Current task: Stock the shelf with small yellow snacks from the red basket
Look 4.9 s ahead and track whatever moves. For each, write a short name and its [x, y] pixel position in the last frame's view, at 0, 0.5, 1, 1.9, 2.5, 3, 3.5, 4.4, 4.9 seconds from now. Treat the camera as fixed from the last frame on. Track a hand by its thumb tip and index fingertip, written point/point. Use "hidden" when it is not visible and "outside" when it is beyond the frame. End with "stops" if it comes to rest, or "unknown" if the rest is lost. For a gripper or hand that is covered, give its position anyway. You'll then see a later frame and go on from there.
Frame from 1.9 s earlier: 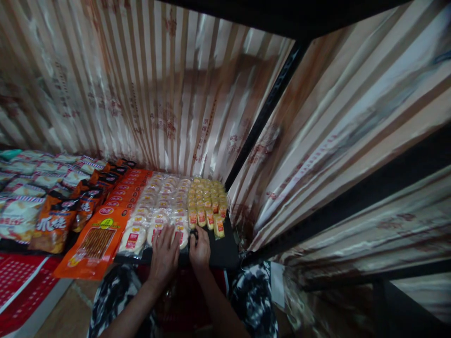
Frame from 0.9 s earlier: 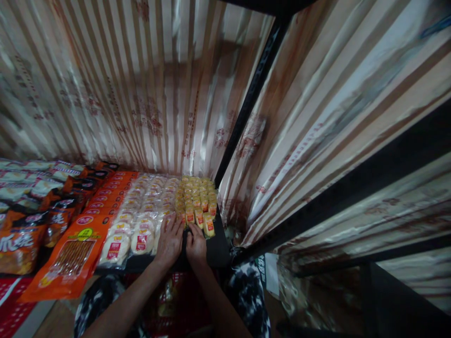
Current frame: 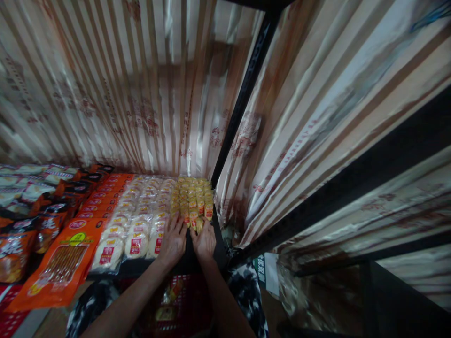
small yellow snack packet with red label: [199, 224] [199, 221] [205, 224] [208, 224] [206, 215] stops
left hand: [184, 234]/[189, 226] [184, 233]/[191, 224] [189, 229]/[196, 221] [190, 232]/[197, 224] [191, 231]/[198, 224] [195, 230]/[205, 219] [193, 231]/[201, 223] stops
right hand: [195, 228]/[202, 218] [196, 221]/[200, 214] [201, 224]/[208, 216] [205, 226]/[210, 218] [204, 217]/[210, 212] [207, 220]/[210, 217] [207, 218]/[209, 216] [204, 217]/[212, 208] [205, 217]/[212, 209]

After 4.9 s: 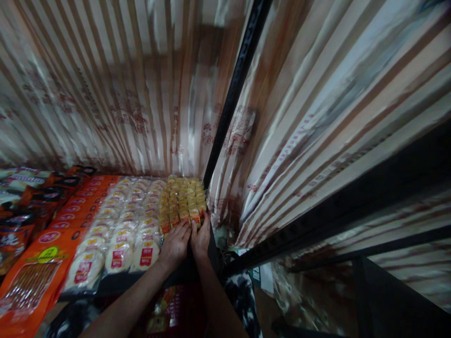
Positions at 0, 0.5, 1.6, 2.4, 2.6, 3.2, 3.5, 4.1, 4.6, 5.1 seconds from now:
right hand: [196, 221]/[203, 211] [198, 223]/[198, 217] [201, 226]/[200, 216] [203, 228]/[203, 214] [203, 228]/[205, 215] [203, 229]/[207, 214] [202, 230]/[206, 213] [201, 210]/[206, 201] [203, 205]/[208, 198] [204, 201]/[204, 195]

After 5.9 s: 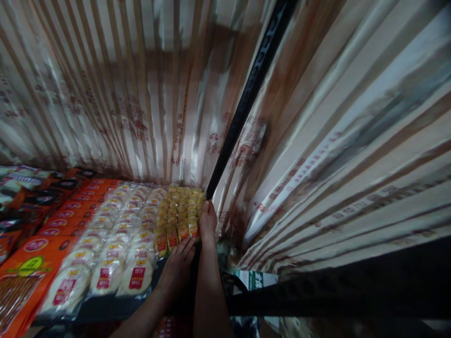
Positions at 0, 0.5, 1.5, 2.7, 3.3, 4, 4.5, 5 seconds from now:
left hand: [185, 261]/[196, 249] [187, 260]/[196, 249] [166, 299]/[176, 294] [202, 205]/[201, 197] [203, 211]/[202, 199] [195, 205]/[193, 194] [194, 211]/[192, 200] [187, 198]/[184, 187]
right hand: [207, 203]/[207, 201] [210, 215]/[212, 206] [184, 303]/[182, 281] [180, 235]/[204, 220] stops

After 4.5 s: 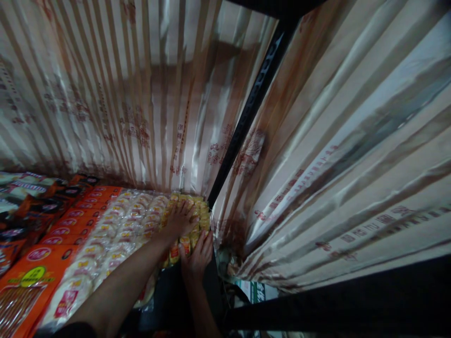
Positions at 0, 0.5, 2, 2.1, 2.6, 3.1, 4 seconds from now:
left hand: [196, 219]/[194, 208] [189, 206]/[186, 195] [206, 223]/[205, 212] [206, 223]/[205, 213] [210, 230]/[212, 220] [209, 232]/[211, 222] [169, 280]/[174, 259]
right hand: [181, 244]/[205, 231] [181, 244]/[205, 232] [181, 244]/[205, 233] [180, 244]/[205, 233] [184, 245]/[210, 237] [186, 248]/[210, 237] [187, 294]/[192, 270]

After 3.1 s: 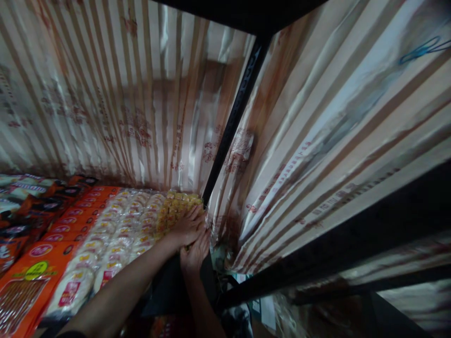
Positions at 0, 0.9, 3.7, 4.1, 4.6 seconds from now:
small yellow snack packet with red label: hidden hidden [141, 327] outside outside
left hand: [204, 224]/[206, 215] [168, 269]/[172, 250] outside outside outside
right hand: [183, 240]/[206, 229] [184, 279]/[189, 259] [150, 329]/[148, 328] outside outside

